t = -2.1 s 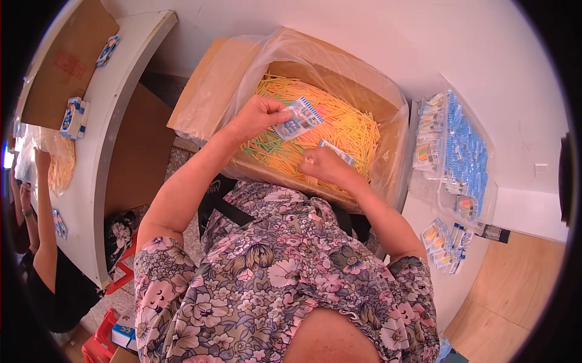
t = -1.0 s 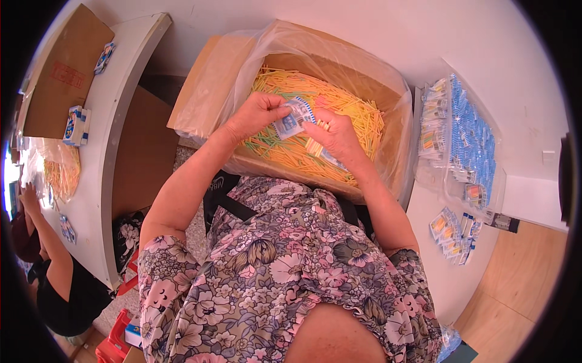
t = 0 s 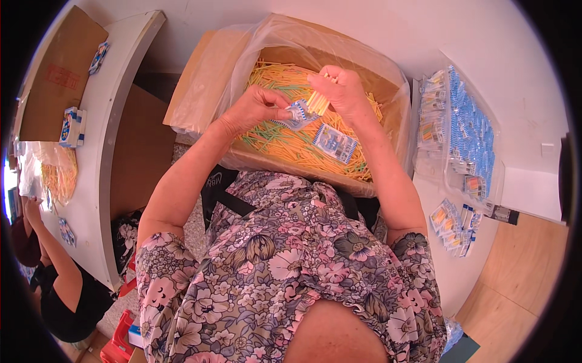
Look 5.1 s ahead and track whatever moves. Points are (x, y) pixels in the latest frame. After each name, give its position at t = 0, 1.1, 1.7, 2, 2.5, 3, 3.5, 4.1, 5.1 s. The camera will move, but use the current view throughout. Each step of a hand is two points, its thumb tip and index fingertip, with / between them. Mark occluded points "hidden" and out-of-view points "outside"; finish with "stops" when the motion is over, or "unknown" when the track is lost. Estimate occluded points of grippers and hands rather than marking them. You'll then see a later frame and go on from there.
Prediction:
blue and white plastic pouch: (296, 114) (448, 226) (442, 223) stops
blue and white plastic pouch: (335, 143) (335, 143) (335, 143) (344, 131) (288, 57) (258, 51) (261, 56) (256, 56) (296, 119)
left hand: (288, 116)/(291, 114) (319, 143)/(332, 132) (340, 128)/(345, 123) (346, 127)/(344, 129) (284, 60)/(282, 59) (252, 50)/(253, 46) (255, 53)/(257, 50) (251, 51)/(254, 47) (285, 91)/(288, 94)
right hand: (311, 77)/(317, 87) (462, 229)/(467, 223) (448, 224)/(453, 223) (373, 141)/(381, 138) (300, 77)/(301, 79) (261, 81)/(260, 80) (246, 77)/(238, 70) (267, 83)/(266, 82) (301, 67)/(298, 79)

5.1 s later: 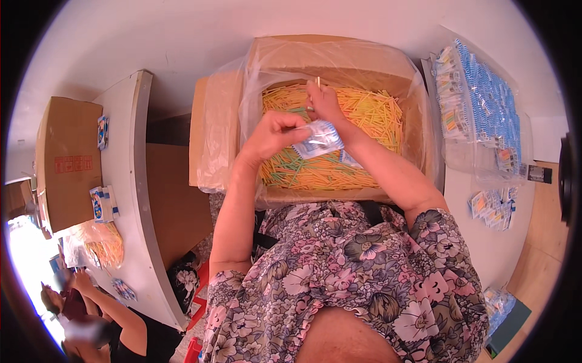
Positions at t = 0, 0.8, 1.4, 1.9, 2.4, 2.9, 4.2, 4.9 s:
blue and white plastic pouch: (317, 139) (288, 93) (285, 90) (278, 94) (282, 93) (313, 124) (334, 135) (372, 149)
bunch of green and yellow sticks: (315, 94) (310, 118) (299, 128) (313, 92) (325, 93) (337, 91) (374, 168) (393, 120)
left hand: (298, 122)/(302, 123) (277, 93)/(284, 93) (272, 91)/(280, 89) (268, 92)/(278, 88) (277, 91)/(285, 89) (309, 125)/(313, 124) (334, 135)/(337, 137) (372, 153)/(373, 150)
right hand: (306, 84)/(307, 97) (299, 120)/(306, 132) (301, 130)/(303, 126) (299, 86)/(295, 92) (316, 100)/(319, 104) (330, 80)/(326, 92) (359, 161)/(359, 165) (396, 105)/(377, 107)

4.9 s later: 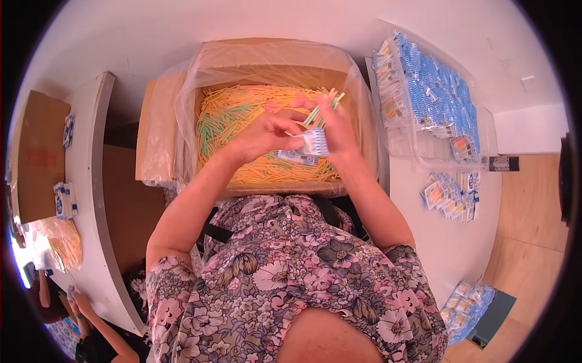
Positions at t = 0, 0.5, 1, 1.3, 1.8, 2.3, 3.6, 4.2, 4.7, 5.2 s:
blue and white plastic pouch: (309, 142) (318, 149) (321, 147) (321, 149) (303, 119) (307, 131) (425, 192) (432, 195) (435, 200) hidden
bunch of green and yellow sticks: (323, 109) (318, 115) (311, 121) (320, 117) (325, 170) (330, 119) hidden hidden hidden hidden
left hand: (302, 141)/(303, 139) (311, 147)/(315, 144) (309, 145)/(311, 140) (309, 143)/(312, 139) (294, 118)/(296, 121) (302, 130)/(307, 127) (411, 195)/(428, 176) (424, 195)/(448, 169) (427, 200)/(448, 165) (425, 217)/(446, 190)
right hand: (325, 94)/(307, 98) (308, 113)/(301, 98) (311, 112)/(307, 108) (302, 110)/(308, 116) (316, 159)/(323, 159) (320, 95)/(326, 107) (444, 192)/(448, 191) (454, 200)/(455, 195) (449, 200)/(451, 188) (420, 220)/(442, 203)

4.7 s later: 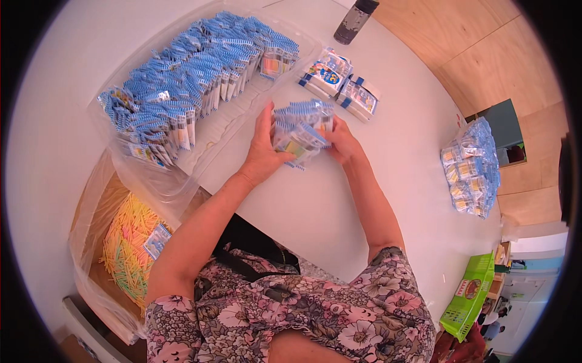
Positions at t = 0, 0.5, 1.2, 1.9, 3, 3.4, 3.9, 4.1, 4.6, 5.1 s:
blue and white plastic pouch: (159, 241) (159, 241) (159, 241) (159, 241) (164, 238) (105, 240) (80, 265) (78, 256) (80, 262) (79, 262)
stack of filled blue and white pouches: (302, 130) (306, 149) (307, 154) (277, 56) (232, 100) stops
left hand: (292, 154)/(272, 101) (304, 173)/(296, 126) (301, 179)/(288, 127) (168, 256)/(161, 240) (160, 237)/(155, 232) (103, 243)/(108, 239) (83, 266)/(84, 260) (81, 257)/(83, 252) (82, 263)/(84, 258) (81, 262)/(84, 257)
right hand: (313, 127)/(310, 109) (303, 180)/(314, 135) (311, 168)/(313, 140) (263, 56)/(275, 40) (187, 236)/(174, 232) (117, 228)/(119, 220) (120, 235)/(120, 233) (124, 228)/(120, 225) (119, 243)/(116, 239) (106, 228)/(107, 232)

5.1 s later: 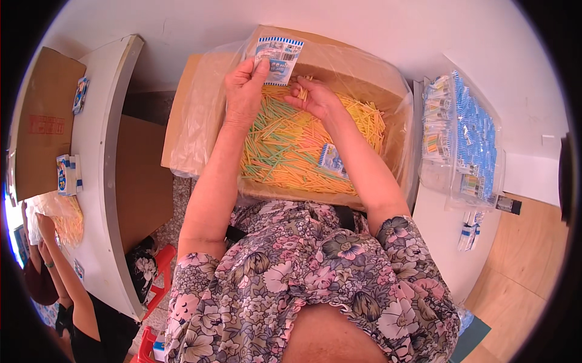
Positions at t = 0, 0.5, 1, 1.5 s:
blue and white plastic pouch: (276, 61) (319, 126) (320, 140) (323, 114)
bunch of yellow sticks: (303, 93) (319, 92) (325, 106) (357, 118)
left hand: (267, 61)/(273, 63) (312, 119)/(317, 119) (317, 132)/(318, 130) (314, 117)/(319, 112)
right hand: (298, 78)/(292, 79) (322, 85)/(311, 82) (313, 107)/(320, 102) (363, 96)/(367, 106)

